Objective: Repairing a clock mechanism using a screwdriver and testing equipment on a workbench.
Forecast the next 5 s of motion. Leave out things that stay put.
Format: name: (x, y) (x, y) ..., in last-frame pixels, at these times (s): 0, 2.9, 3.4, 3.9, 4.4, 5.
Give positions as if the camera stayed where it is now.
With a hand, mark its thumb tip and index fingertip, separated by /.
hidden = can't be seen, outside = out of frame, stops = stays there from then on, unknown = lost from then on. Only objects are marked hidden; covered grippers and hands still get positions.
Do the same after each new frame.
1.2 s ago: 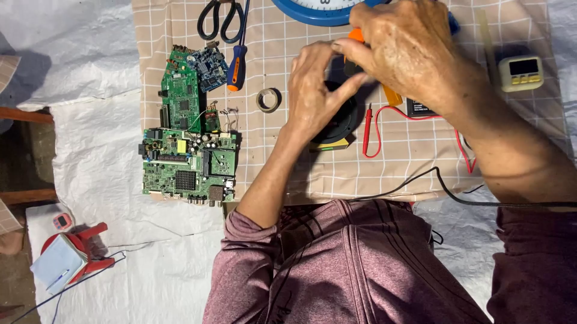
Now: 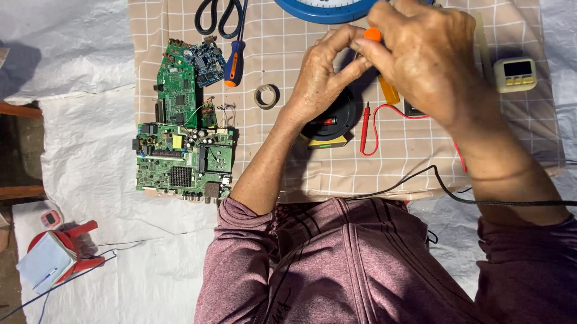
right hand: (355, 47)/(373, 30) (301, 210)/(295, 200) (312, 320)/(295, 300) (434, 47)/(432, 3) (365, 36)/(371, 28) (368, 38)/(359, 19)

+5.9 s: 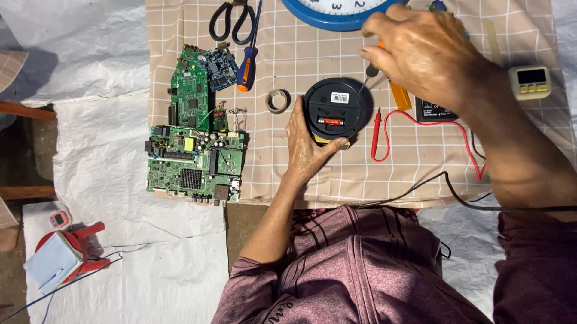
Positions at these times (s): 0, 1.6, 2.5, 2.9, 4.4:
orange and black screwdriver: (374, 66) (385, 46) (374, 64) (373, 60) hidden
left hand: (347, 140)/(300, 98) (347, 135)/(302, 91) (348, 139)/(307, 86) (340, 136)/(302, 91) (341, 136)/(304, 93)
right hand: (364, 50)/(374, 34) (395, 27)/(417, 45) (382, 59)/(373, 52) (391, 47)/(390, 49) unknown

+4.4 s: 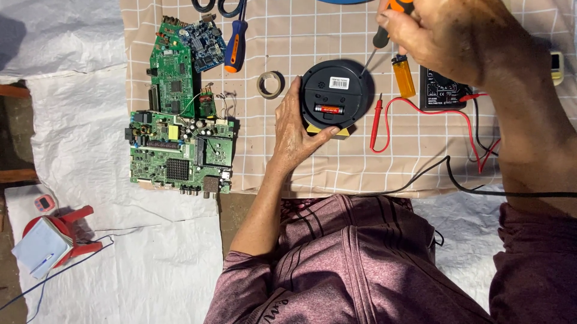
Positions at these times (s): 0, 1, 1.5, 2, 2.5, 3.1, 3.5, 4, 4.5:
orange and black screwdriver: hidden (383, 49) (377, 48) (375, 44) (382, 32) (378, 39) (380, 47) (382, 44) (384, 41)

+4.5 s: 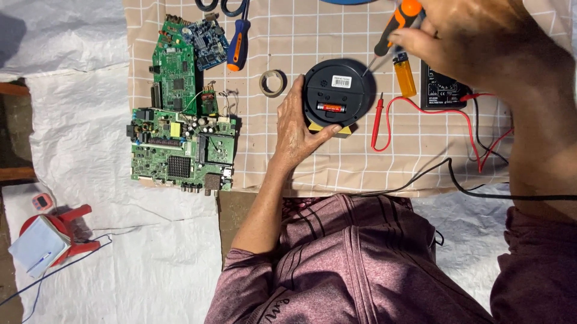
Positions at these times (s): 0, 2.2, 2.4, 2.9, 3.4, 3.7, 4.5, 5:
orange and black screwdriver: (386, 41) (326, 22) (310, 27) (316, 22) (334, 18) (339, 23) (314, 44) (312, 43)
left hand: (339, 125)/(302, 76) (309, 96)/(297, 83) (296, 92)/(289, 84) (282, 102)/(277, 99) (270, 111)/(265, 106) (321, 136)/(284, 96) (338, 133)/(299, 87) (339, 134)/(301, 89)
right hand: (410, 37)/(426, 27) (370, 21)/(361, 31) (352, 15)/(347, 29) (363, 14)/(347, 25) (376, 3)/(367, 28) (341, 6)/(354, 39) (319, 42)/(308, 18) (326, 31)/(300, 15)

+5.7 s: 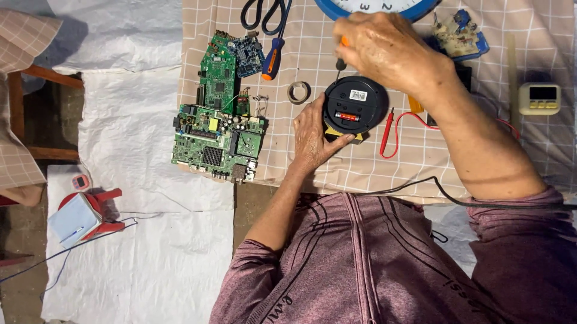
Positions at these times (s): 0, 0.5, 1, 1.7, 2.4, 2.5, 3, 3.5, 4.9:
orange and black screwdriver: (342, 58) (337, 54) (338, 55) (339, 52) (338, 59) (343, 56) (338, 57) (342, 43) (324, 51)
left hand: (353, 136)/(323, 95) (353, 135)/(323, 95) (353, 135)/(322, 95) (353, 135)/(323, 96) (354, 135)/(323, 95) (353, 135)/(323, 94) (354, 135)/(323, 95) (353, 136)/(323, 96) (302, 109)/(293, 104)
right hand: (338, 48)/(344, 41) (335, 49)/(335, 27) (356, 49)/(329, 37) (354, 52)/(328, 37) (345, 49)/(347, 43) (333, 45)/(360, 32) (340, 53)/(326, 37) (347, 38)/(332, 23) (328, 33)/(320, 22)

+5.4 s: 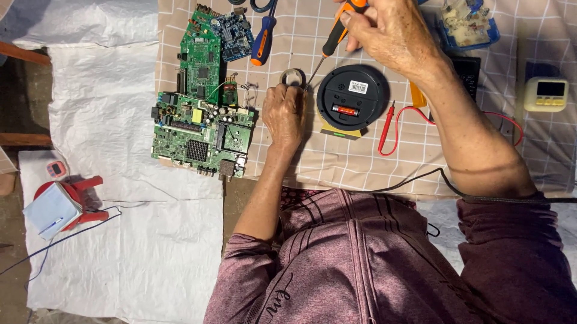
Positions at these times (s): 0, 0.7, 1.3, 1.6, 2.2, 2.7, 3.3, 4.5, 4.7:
orange and black screwdriver: (333, 41) (333, 45) (357, 36) (378, 48) (416, 81) (416, 98) (416, 106) (404, 105) (399, 109)
left hand: (303, 92)/(297, 94) (302, 94)/(297, 95) (295, 98)/(292, 101) (294, 105)/(290, 104) (359, 137)/(329, 76) (364, 134)/(329, 78) stops
right hand: (347, 17)/(344, 13) (348, 23)/(337, 8) (381, 15)/(378, 32) (405, 22)/(404, 42) (431, 70)/(439, 60) (426, 91)/(436, 77) (425, 105)/(433, 86) (393, 100)/(426, 92) (418, 111)/(401, 108)

